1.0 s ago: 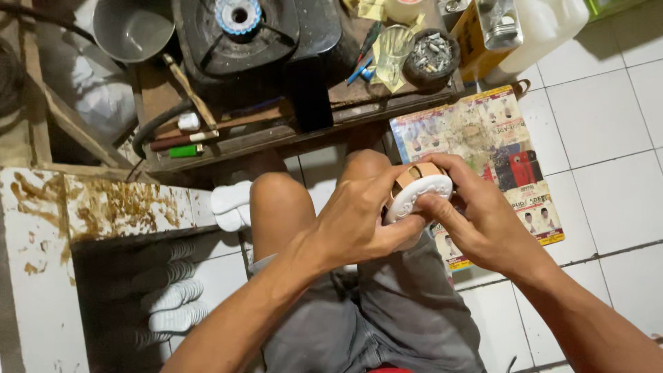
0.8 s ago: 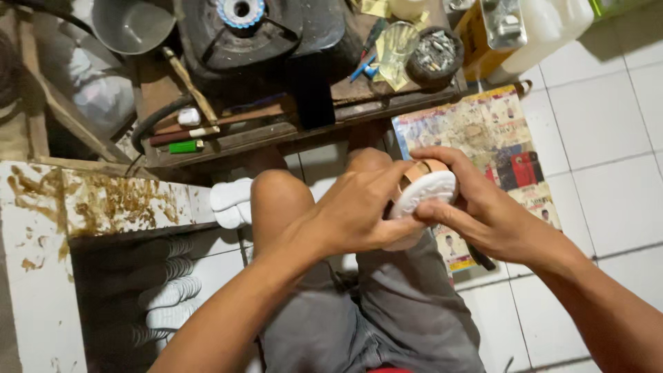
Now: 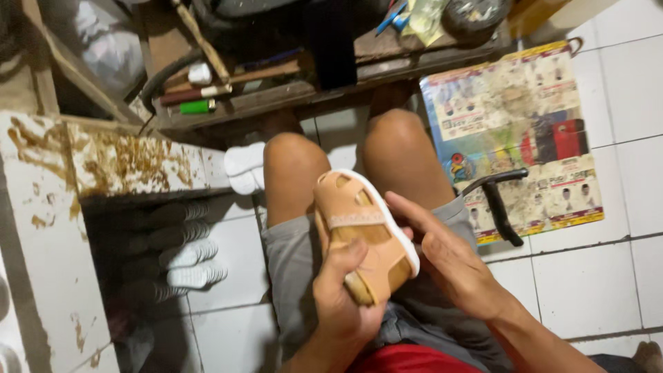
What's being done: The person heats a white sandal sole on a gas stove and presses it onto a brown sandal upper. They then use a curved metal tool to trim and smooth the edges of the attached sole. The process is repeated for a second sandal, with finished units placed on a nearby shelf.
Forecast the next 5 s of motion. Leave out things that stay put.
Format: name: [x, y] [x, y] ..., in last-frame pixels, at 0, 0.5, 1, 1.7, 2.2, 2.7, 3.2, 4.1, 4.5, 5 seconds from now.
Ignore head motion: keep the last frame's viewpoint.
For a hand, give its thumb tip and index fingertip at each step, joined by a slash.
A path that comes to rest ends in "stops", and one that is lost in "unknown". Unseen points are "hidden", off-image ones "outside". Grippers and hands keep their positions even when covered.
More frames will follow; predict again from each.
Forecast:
tan sandal with white sole: [365, 234] [368, 228] [371, 234] [391, 249] [394, 255] [396, 268] [418, 235] [425, 237] [428, 242] [568, 158]
left hand: [356, 248]/[368, 206] [365, 245]/[338, 185] [375, 255]/[331, 190] [405, 262]/[363, 203] [409, 262]/[358, 219] [389, 255]/[379, 250] [431, 243]/[370, 200] [372, 205]/[411, 162] [379, 211]/[412, 176] [392, 213]/[405, 190]
right hand: [429, 233]/[388, 202] [425, 242]/[387, 212] [420, 259]/[398, 223] [419, 313]/[419, 223] [434, 318]/[420, 231] [439, 327]/[420, 237] [457, 302]/[432, 232] [476, 285]/[418, 234] [475, 285]/[432, 238] [586, 167]/[577, 171]

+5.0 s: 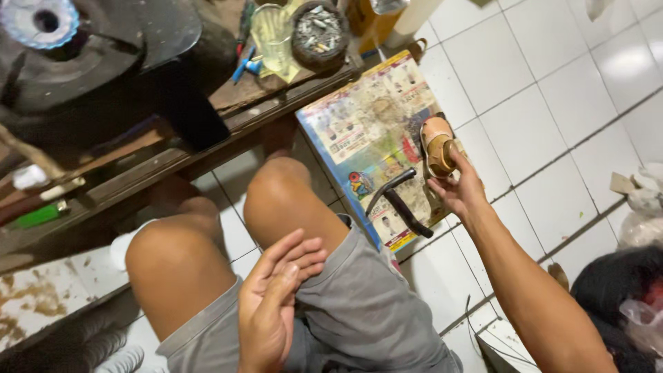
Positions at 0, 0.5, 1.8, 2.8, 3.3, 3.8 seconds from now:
tan sandal with white sole: [438, 146] [437, 150] [350, 228] outside outside outside
left hand: [291, 266]/[299, 234] [288, 265]/[296, 237] [367, 241]/[354, 207] outside outside outside
right hand: [452, 151]/[449, 154] [450, 166]/[473, 143] [378, 226]/[367, 161] outside outside outside

